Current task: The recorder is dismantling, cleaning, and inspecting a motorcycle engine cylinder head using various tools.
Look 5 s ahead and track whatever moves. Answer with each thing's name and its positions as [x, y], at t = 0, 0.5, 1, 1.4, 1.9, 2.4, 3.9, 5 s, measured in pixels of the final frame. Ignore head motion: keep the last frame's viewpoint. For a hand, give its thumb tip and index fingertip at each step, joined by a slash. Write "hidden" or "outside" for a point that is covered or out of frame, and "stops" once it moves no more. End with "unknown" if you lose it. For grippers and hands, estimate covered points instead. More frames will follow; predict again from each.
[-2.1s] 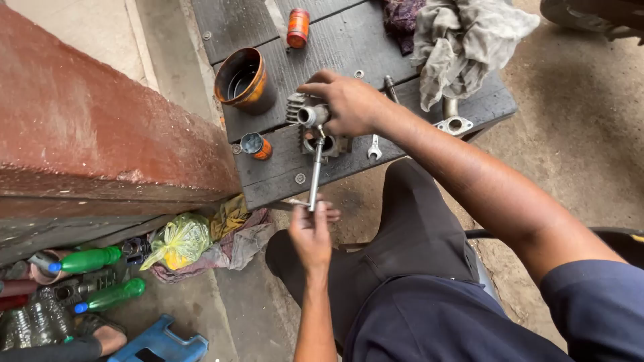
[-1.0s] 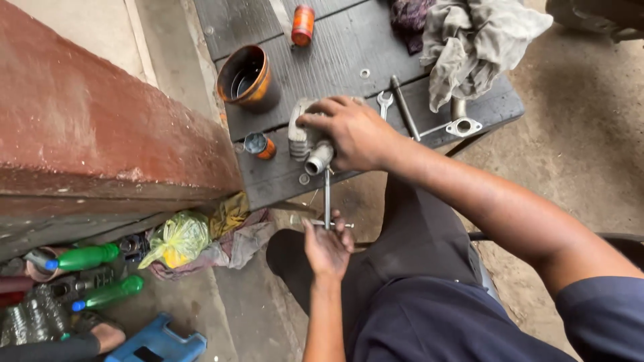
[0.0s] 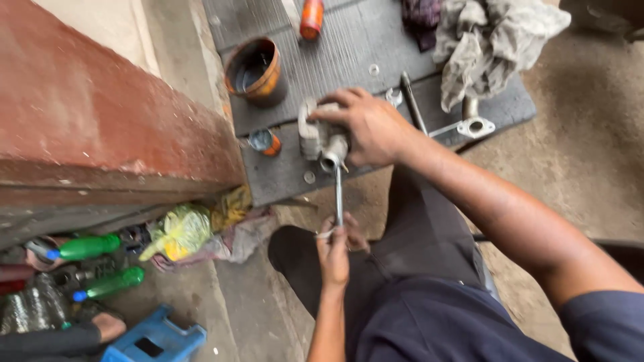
T-handle socket wrench: [339, 199] [337, 196] [335, 192] [335, 192] [327, 186] [327, 190] stops
left hand: [327, 222]/[345, 214] [322, 210]/[351, 210] [339, 210]/[350, 208] [334, 211]/[341, 206] [347, 218]/[327, 200] [373, 242]/[360, 221] [320, 227]/[316, 208] [306, 230]/[284, 209]
right hand: [341, 159]/[313, 116] [336, 157]/[309, 113] [336, 152]/[307, 110] [335, 152]/[312, 105] [326, 136]/[351, 105] [344, 129]/[349, 108] [331, 141]/[351, 113] [331, 141]/[349, 110]

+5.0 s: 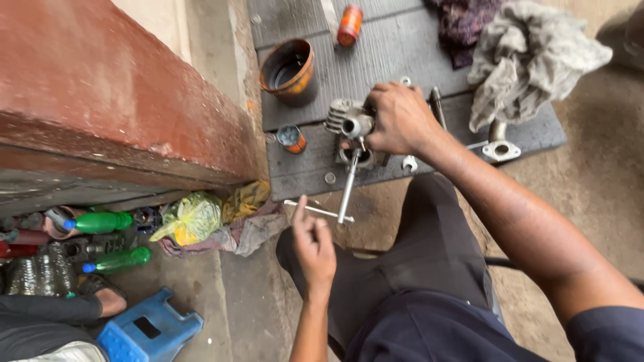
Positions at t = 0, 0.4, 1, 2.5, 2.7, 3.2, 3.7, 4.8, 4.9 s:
left hand: [322, 222]/[303, 200] [331, 226]/[311, 196] [386, 253]/[377, 219] [343, 231]/[332, 207] [382, 251]/[375, 225] [347, 233]/[339, 209] [360, 242]/[361, 223] [360, 237]/[354, 212] [385, 257]/[382, 235]
right hand: [357, 140]/[378, 113] [364, 140]/[379, 115] [351, 146]/[380, 116] [352, 148]/[379, 123] [350, 146]/[378, 121] [356, 149]/[380, 115] [354, 155]/[379, 116] stops

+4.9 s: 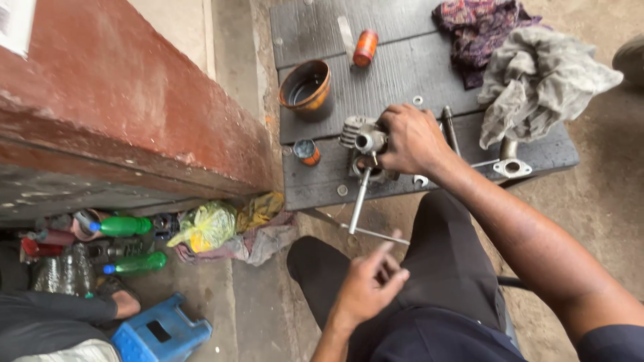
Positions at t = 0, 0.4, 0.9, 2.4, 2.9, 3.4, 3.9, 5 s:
left hand: [393, 266]/[391, 244] [372, 254]/[363, 225] [349, 233]/[343, 216] [340, 234]/[326, 207] [398, 270]/[394, 241] [360, 241]/[364, 241] [351, 239]/[348, 224] [363, 239]/[360, 215]

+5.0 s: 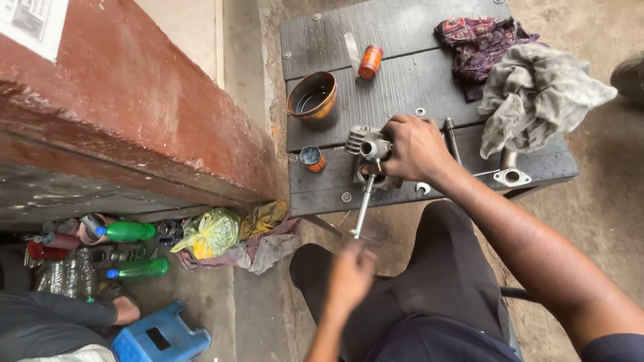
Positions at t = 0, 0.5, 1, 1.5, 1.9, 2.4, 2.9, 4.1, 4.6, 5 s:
left hand: [364, 246]/[361, 222] [395, 263]/[390, 237] [339, 242]/[330, 219] [367, 256]/[366, 242] [381, 265]/[377, 237] [384, 257]/[381, 234] [346, 241]/[342, 224] [345, 245]/[338, 227] [393, 271]/[391, 240] [367, 235]/[360, 231]

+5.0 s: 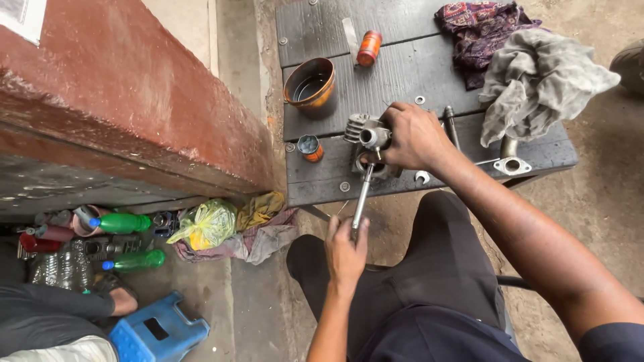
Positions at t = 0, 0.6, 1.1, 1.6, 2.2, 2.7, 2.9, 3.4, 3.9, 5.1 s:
T-handle socket wrench: [361, 199] [362, 212] [366, 205] [365, 212] [368, 204] [367, 201] [364, 203] [366, 201] [356, 191] [360, 197]
left hand: [365, 223]/[358, 219] [349, 220]/[368, 224] [350, 211]/[364, 217] [366, 231]/[373, 230] [356, 211]/[372, 215] [377, 227]/[370, 221] [361, 218]/[372, 220] [370, 209]/[370, 213] [376, 227]/[355, 210] [366, 240]/[360, 215]
right hand: [366, 163]/[388, 127] [379, 174]/[365, 134] [390, 179]/[369, 131] [379, 174]/[369, 128] [386, 176]/[370, 131] [372, 166]/[372, 123] [376, 166]/[374, 123] [382, 170]/[373, 128] [371, 152]/[393, 117] [367, 157]/[388, 128]

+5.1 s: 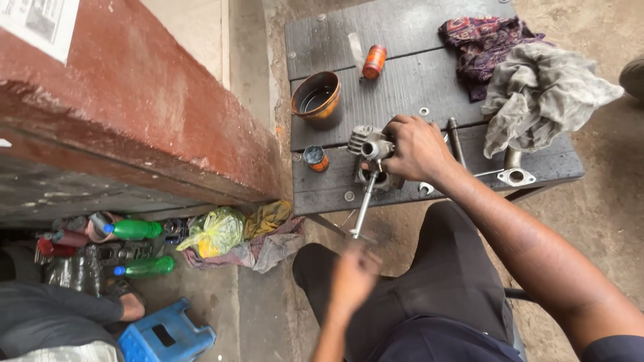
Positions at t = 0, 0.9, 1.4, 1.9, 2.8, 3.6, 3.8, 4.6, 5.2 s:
left hand: [370, 250]/[364, 224] [385, 264]/[379, 246] [351, 240]/[345, 222] [388, 258]/[381, 246] [362, 251]/[351, 220] [346, 238]/[325, 211] [401, 274]/[391, 236] [379, 259]/[376, 231] [380, 258]/[372, 236]
right hand: [371, 167]/[393, 138] [368, 166]/[391, 134] [374, 167]/[393, 139] [367, 168]/[389, 138] [370, 166]/[393, 138] [377, 167]/[397, 141] [384, 164]/[393, 138] [374, 164]/[392, 137] [369, 168]/[394, 141]

